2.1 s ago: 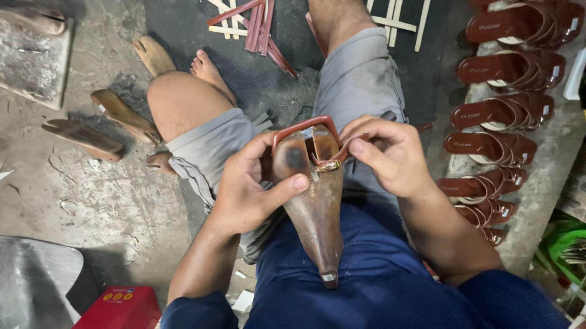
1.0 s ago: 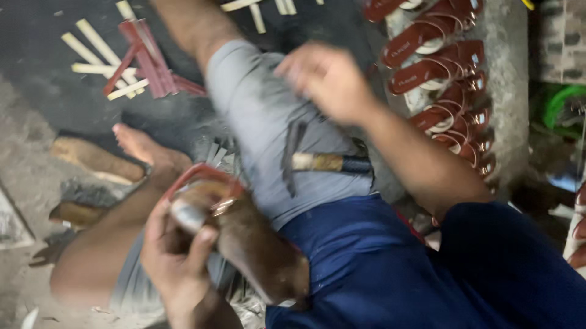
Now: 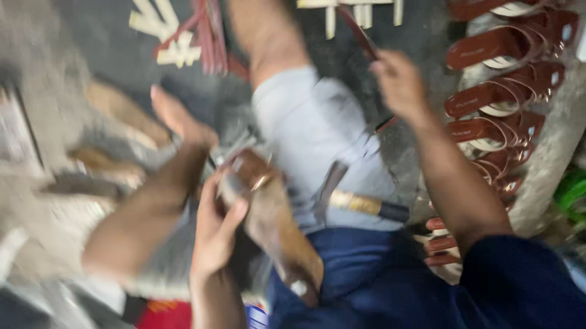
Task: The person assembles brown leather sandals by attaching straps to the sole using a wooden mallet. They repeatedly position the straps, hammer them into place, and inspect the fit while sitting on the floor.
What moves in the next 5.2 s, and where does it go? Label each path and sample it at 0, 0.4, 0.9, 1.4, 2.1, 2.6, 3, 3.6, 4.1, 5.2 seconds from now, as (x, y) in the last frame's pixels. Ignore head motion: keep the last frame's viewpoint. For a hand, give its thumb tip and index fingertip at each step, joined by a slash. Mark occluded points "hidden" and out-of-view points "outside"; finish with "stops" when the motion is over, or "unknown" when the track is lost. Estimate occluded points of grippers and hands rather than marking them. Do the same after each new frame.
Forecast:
wooden shoe last: (270, 224) (287, 254) (308, 248) (367, 210) (378, 224) (292, 224) (250, 251) (244, 267) (245, 237) (203, 189)
brown sandal sole with toe loop: (240, 163) (261, 177) (269, 205) (338, 179) (357, 188) (250, 181) (251, 208) (245, 239) (255, 214) (162, 160)
brown leather strap: (359, 35) (277, 292) (324, 271) (344, 255) (361, 270) (305, 275) (274, 280) (271, 296) (271, 258) (227, 212)
left hand: (244, 204)/(232, 168) (256, 256)/(262, 178) (305, 289)/(235, 220) (278, 279)/(285, 279) (294, 277)/(311, 264) (308, 318)/(268, 237) (251, 321)/(249, 224) outside/(265, 244) (274, 273)/(234, 211) (157, 209)/(202, 166)
right hand: (374, 63)/(372, 51) (330, 262)/(327, 251) (347, 255)/(359, 246) (407, 242)/(398, 232) (385, 196)/(351, 194) (334, 271)/(351, 260) (310, 256)/(312, 252) (306, 257)/(300, 249) (292, 251)/(288, 229) unknown

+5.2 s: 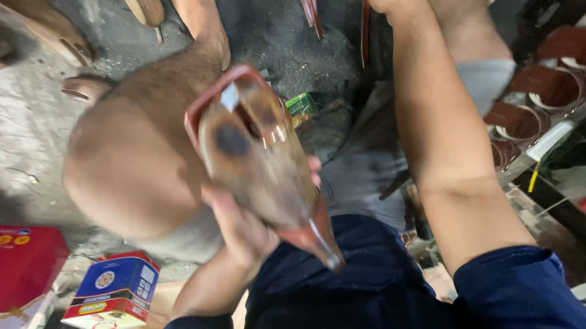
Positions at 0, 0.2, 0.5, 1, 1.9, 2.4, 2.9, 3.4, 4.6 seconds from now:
wooden shoe last: (270, 178) (264, 196) (272, 184) (305, 203) (378, 300) outside (375, 318) outside (315, 259)
brown sandal sole with toe loop: (215, 101) (206, 139) (223, 142) (267, 108) (378, 239) (388, 285) (379, 277) (381, 298) (338, 227)
brown leather strap: (307, 233) (315, 225) (319, 216) (317, 253) (368, 328) outside outside outside (316, 296)
brown leather strap: (313, 16) (313, 16) outside outside outside outside outside outside outside
left hand: (200, 192)/(263, 131) (186, 186)/(257, 128) (180, 180)/(270, 145) (268, 216)/(310, 156) (369, 300)/(352, 266) outside/(343, 324) outside/(343, 317) outside/(343, 317) (304, 298)/(319, 200)

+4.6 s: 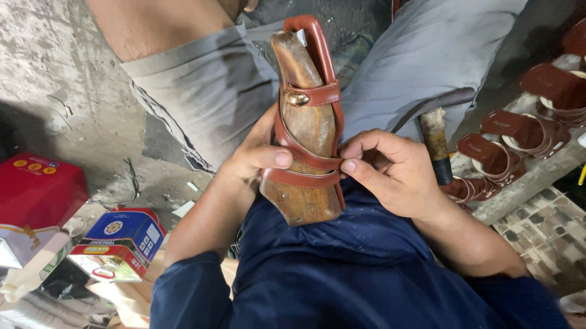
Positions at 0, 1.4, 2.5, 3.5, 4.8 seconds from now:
wooden shoe last: (305, 137) (302, 69) (312, 87) (325, 162) hidden
brown sandal sole with toe loop: (331, 101) outside outside (319, 75) (293, 194)
brown leather strap: (302, 179) (312, 104) (314, 122) (331, 210) (280, 110)
brown leather strap: (302, 153) (298, 67) (307, 72) (334, 182) (294, 130)
brown leather strap: hidden hidden outside (342, 146) (304, 148)
left hand: (288, 155)/(317, 91) (306, 82)/(289, 53) (321, 99)/(296, 19) (330, 174)/(337, 71) (293, 224)/(307, 246)

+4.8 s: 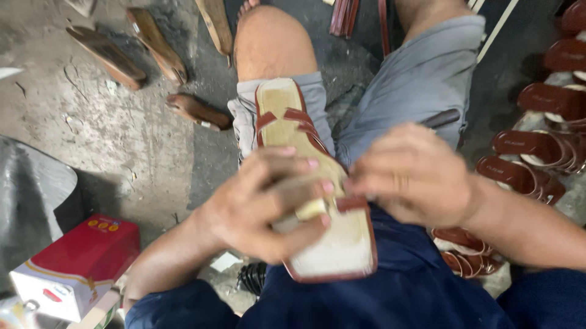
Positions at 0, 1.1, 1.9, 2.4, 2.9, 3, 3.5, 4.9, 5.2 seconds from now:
wooden shoe last: hidden (402, 197) (438, 234) hidden hidden hidden hidden hidden hidden
brown sandal sole with toe loop: (311, 183) (404, 159) (470, 192) (421, 103) (386, 87) (392, 93) (397, 86) (378, 87) (371, 84)
brown leather strap: (295, 115) (386, 212) (387, 242) (387, 168) (387, 93) (390, 99) (388, 98) (381, 98) (373, 97)
brown leather strap: (307, 130) (390, 189) (411, 232) (405, 165) (399, 100) (402, 106) (401, 105) (394, 105) (386, 105)
brown leather strap: (316, 143) (406, 149) (466, 194) (442, 151) (421, 114) (424, 120) (421, 118) (418, 120) (409, 121)
wooden-handled hammer: (440, 122) (440, 122) (440, 122) (408, 180) (477, 255) (454, 227) (435, 149) (508, 129) (492, 133)
left hand: (314, 213)/(324, 215) (347, 192)/(353, 194) (379, 226)/(394, 182) (411, 113)/(417, 79) (373, 57)/(363, 35) (374, 59)/(366, 38) (378, 65)/(371, 43) (364, 53)/(359, 34) (359, 49)/(354, 31)
right hand: (360, 183)/(349, 179) (474, 99)/(440, 100) outside/(526, 142) (412, 194)/(436, 162) (439, 215)/(429, 201) (413, 190)/(414, 175) (424, 183)/(428, 163) (511, 155)/(546, 115) (516, 162)/(528, 135)

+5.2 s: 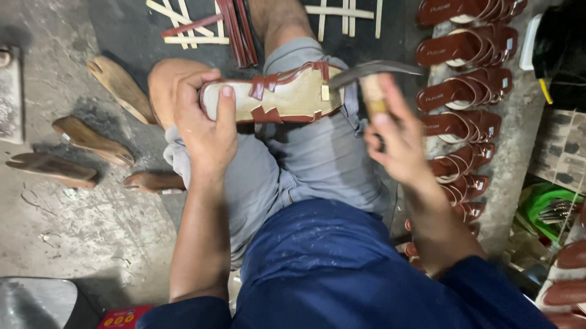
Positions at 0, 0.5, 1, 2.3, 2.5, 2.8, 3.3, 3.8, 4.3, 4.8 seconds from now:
wooden shoe last: hidden hidden hidden (302, 140) (302, 140) (302, 140) (291, 129) hidden hidden hidden
brown sandal sole with toe loop: (275, 96) (277, 85) (274, 79) (323, 154) (323, 154) (323, 154) (326, 131) (324, 128) (286, 126) (310, 112)
brown leather strap: (259, 114) (262, 102) (262, 95) hidden hidden hidden (318, 111) (311, 113) hidden hidden
brown leather strap: (273, 115) (275, 104) (275, 97) hidden hidden hidden (331, 105) (323, 108) hidden hidden
brown leather strap: (299, 119) (302, 108) (299, 100) hidden hidden hidden (350, 98) (343, 102) hidden hidden
wooden-handled hammer: (374, 96) (487, 182) (355, 118) (298, 144) (279, 162) (360, 134) (420, 102) (365, 183) (412, 174) (388, 188)
flat grey shank strip: hidden hidden hidden (174, 178) (213, 226) (288, 206) (340, 144) (339, 141) (298, 134) (325, 124)
left hand: (223, 84)/(211, 73) (226, 77)/(213, 64) (223, 69)/(210, 56) (179, 189)/(174, 190) (201, 231)/(195, 228) (270, 234)/(258, 209) (288, 144)/(263, 122) (297, 139)/(262, 117) (318, 135)/(318, 90) (345, 157)/(318, 83)
right hand: (396, 113)/(396, 86) (413, 155)/(415, 140) (355, 146)/(373, 112) (301, 162)/(309, 136) (266, 195)/(268, 142) (335, 177)/(338, 130) (383, 135)/(405, 94) (368, 181)/(367, 161) (410, 201)/(399, 173) (388, 206)/(391, 178)

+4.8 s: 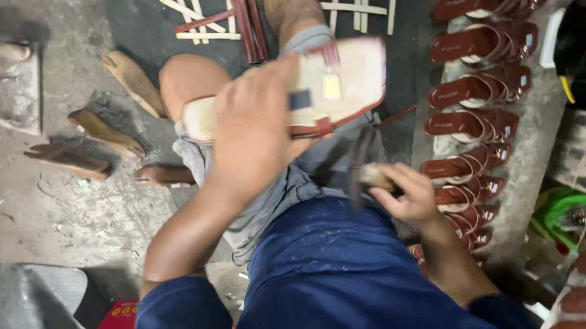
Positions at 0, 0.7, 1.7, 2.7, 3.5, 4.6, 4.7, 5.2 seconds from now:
wooden shoe last: hidden (238, 107) (359, 203) (359, 203) (359, 203) (290, 171) (270, 184) (290, 207)
brown sandal sole with toe loop: (293, 96) (195, 73) outside (502, 238) hidden hidden hidden hidden
brown leather strap: hidden (277, 110) hidden (504, 239) hidden hidden hidden hidden
brown leather strap: hidden (254, 81) hidden (516, 236) hidden hidden hidden hidden
brown leather strap: hidden (245, 81) hidden (522, 232) hidden hidden hidden hidden
wooden-handled hammer: (375, 176) (362, 143) stops
brown sandal sole with toe loop: hidden hidden outside outside (286, 131) (239, 155) (227, 161) (262, 129)
left hand: (316, 134)/(287, 61) (161, 121)/(229, 62) outside outside (366, 192)/(340, 105) (192, 166)/(243, 109) (197, 194)/(226, 111) (241, 160)/(305, 138)
right hand: (371, 191)/(375, 164) (273, 166)/(274, 117) (531, 185)/(559, 192) (490, 251)/(497, 262) (362, 124)/(337, 104) (332, 196)/(337, 159) (329, 193)/(336, 157) (319, 128)/(309, 105)

